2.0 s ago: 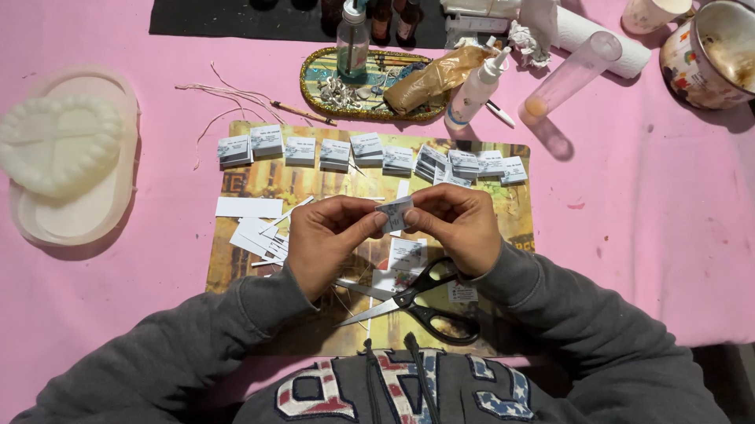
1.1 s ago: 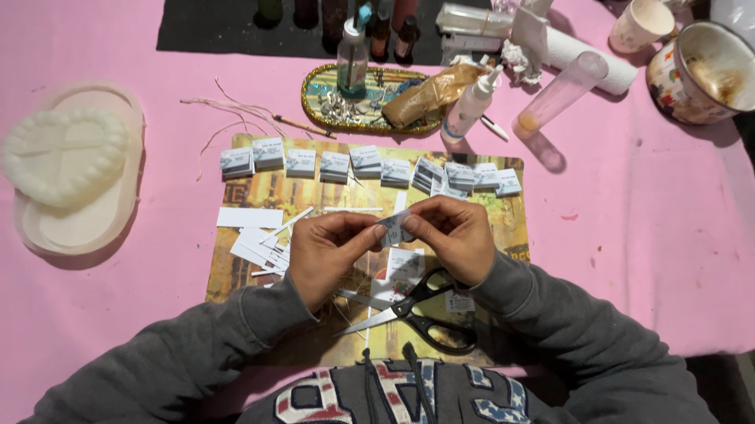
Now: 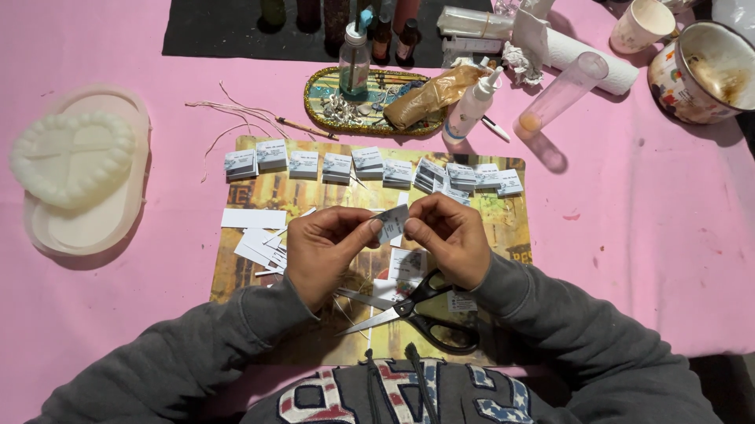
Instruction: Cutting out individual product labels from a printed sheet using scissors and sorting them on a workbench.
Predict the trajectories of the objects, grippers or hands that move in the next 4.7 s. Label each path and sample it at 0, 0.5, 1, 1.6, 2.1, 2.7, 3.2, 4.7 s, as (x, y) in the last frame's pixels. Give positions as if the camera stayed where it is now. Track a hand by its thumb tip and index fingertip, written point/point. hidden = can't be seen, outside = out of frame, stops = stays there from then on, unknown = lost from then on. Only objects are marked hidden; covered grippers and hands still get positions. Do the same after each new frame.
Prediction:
small folded label: (392, 224) (393, 219) (395, 239) (407, 239) (417, 235) (515, 191) (508, 184) (492, 173)
left hand: (374, 228)/(377, 220) (376, 229)/(375, 222) (391, 240)/(388, 231) (399, 236)/(396, 232) (400, 230)/(398, 225) (408, 253)/(398, 251) (406, 253)/(396, 251) (402, 258)/(393, 254)
right hand: (410, 226)/(409, 220) (413, 222)/(411, 214) (406, 242)/(403, 231) (426, 240)/(420, 230) (427, 241)/(422, 223) (526, 189)/(524, 189) (520, 181)/(522, 178) (491, 183)/(496, 144)

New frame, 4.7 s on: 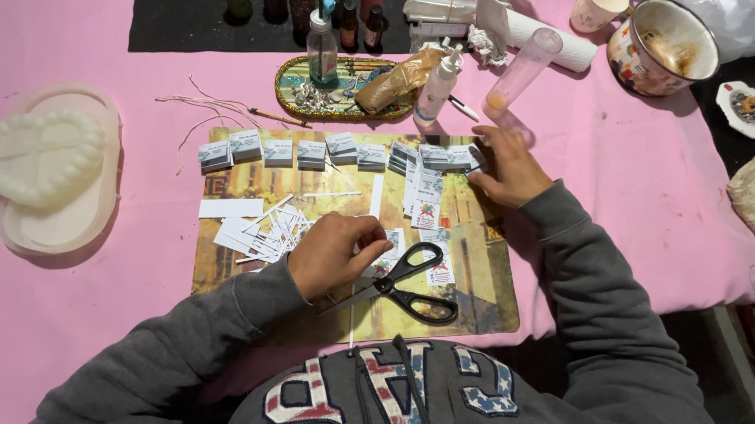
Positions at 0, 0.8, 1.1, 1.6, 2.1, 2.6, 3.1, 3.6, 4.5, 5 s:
printed label with flower logo: (427, 201) (427, 201) (427, 201) (427, 201) (420, 191) (373, 203) (380, 224) (364, 186) (362, 179) (358, 178)
printed label with flower logo: (410, 191) (410, 191) (410, 191) (410, 191) (412, 179) (350, 168) (351, 244) stops
printed label with flower logo: hidden hidden hidden hidden hidden (364, 174) (392, 247) stops
left hand: (387, 246)/(378, 243) (387, 247)/(378, 243) (387, 247)/(379, 242) (390, 203)/(388, 192) (411, 196)/(397, 199) (356, 200)/(350, 201) (330, 253)/(315, 241) (364, 196)/(356, 178) (353, 202)/(375, 169) (342, 186)/(367, 164)
right hand: (477, 170)/(481, 130) (483, 172)/(477, 150) (492, 170)/(479, 156) (443, 196)/(454, 178) (431, 199)/(442, 181) (394, 220)/(393, 199) (405, 201)/(400, 195) (424, 212)/(425, 200) (412, 310)/(398, 278) (419, 308)/(389, 262)

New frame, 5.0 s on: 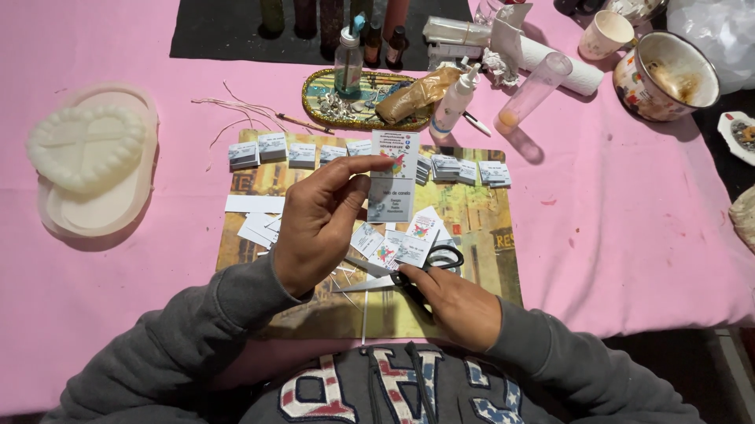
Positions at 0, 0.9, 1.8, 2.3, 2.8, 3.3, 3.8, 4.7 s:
black-handled scissors: (400, 278) (466, 216) (415, 225) stops
printed label with flower logo: (393, 177) (379, 167) (382, 168) (385, 170) (390, 174) (391, 173) (389, 173) (383, 170)
left hand: (365, 185)/(390, 163) (374, 195)/(378, 158) (383, 200)/(379, 162) stops
right hand: (431, 310)/(403, 262) (505, 220)/(443, 218) (425, 273)/(389, 232) (425, 277)/(394, 234) (419, 279)/(394, 240) (420, 279)/(392, 239) (421, 279)/(393, 241) (404, 271)/(400, 250)

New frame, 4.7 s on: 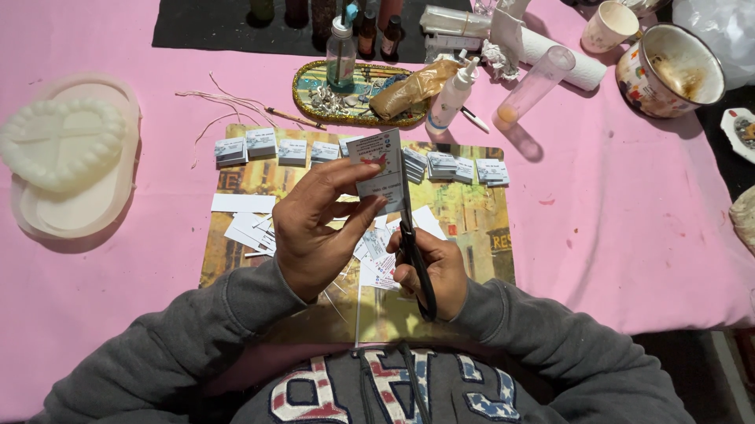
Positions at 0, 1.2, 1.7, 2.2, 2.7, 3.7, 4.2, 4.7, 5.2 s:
black-handled scissors: (408, 231) (414, 236) (416, 239) (428, 229) (422, 233) stops
printed label with flower logo: (377, 173) (390, 187) (393, 192) (386, 194) (366, 192) (381, 201) stops
left hand: (381, 206)/(376, 168) (388, 219)/(389, 180) (392, 225)/(393, 185) (389, 223)/(383, 189) (356, 194)/(362, 170) (373, 201)/(378, 181) (374, 202)/(380, 181) (369, 197)/(379, 179) (368, 197)/(378, 178)
right hand: (398, 274)/(394, 252) (399, 267)/(395, 252) (399, 269)/(396, 255) (410, 266)/(406, 251) (432, 287)/(403, 252) (428, 282)/(398, 250) (428, 280)/(398, 248) (419, 279)/(403, 252) (411, 273)/(403, 252)

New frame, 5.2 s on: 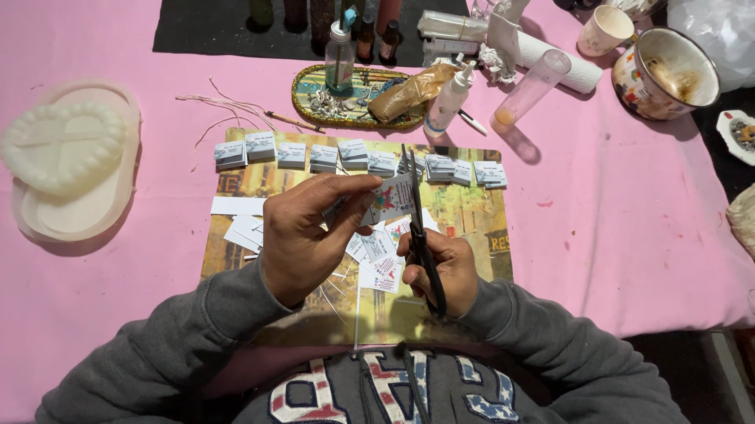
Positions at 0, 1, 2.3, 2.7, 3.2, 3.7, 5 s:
black-handled scissors: (418, 231) (462, 210) (412, 233) stops
printed label with flower logo: (377, 200) (371, 212) (370, 181) (370, 182) (372, 183) (372, 183) (379, 192)
left hand: (365, 200)/(375, 181) (381, 224)/(382, 164) (365, 192)/(360, 193) (366, 194)/(359, 195) (368, 195)/(359, 200) (365, 194)/(360, 192) (373, 202)/(373, 201)
right hand: (409, 275)/(402, 254) (422, 244)/(424, 217) (425, 278)/(391, 245) (418, 283)/(391, 250) (417, 281)/(392, 251) stops

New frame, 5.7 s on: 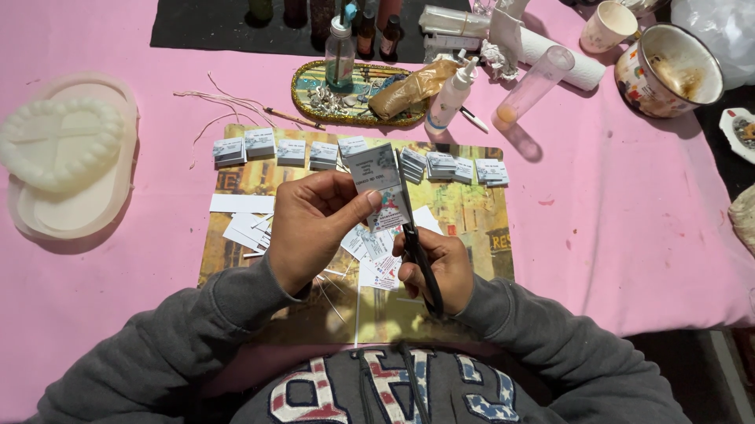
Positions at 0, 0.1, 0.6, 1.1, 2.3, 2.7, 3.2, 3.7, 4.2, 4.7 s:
black-handled scissors: (410, 232) (410, 232) (411, 231) (418, 236) (418, 232) (422, 233) (415, 231) (408, 233) (404, 238) (405, 257)
printed label with flower logo: (379, 187) (380, 187) (380, 188) (385, 195) (368, 187) (367, 194) (367, 196) (357, 209) (353, 222) (380, 241)
left hand: (374, 198)/(368, 204) (374, 197)/(370, 201) (374, 199)/(369, 207) (378, 206)/(378, 208) (355, 196)/(352, 162) (353, 195)/(368, 171) (354, 197)/(370, 172) (341, 204)/(362, 185) (338, 213)/(362, 200) (376, 225)/(382, 221)
right hand: (404, 271)/(397, 255) (403, 270)/(397, 254) (395, 266)/(398, 254) (402, 265)/(398, 251) (426, 275)/(398, 242) (434, 277)/(404, 237) (425, 276)/(394, 239) (413, 273)/(385, 250) (424, 282)/(386, 247) (392, 290)/(380, 275)

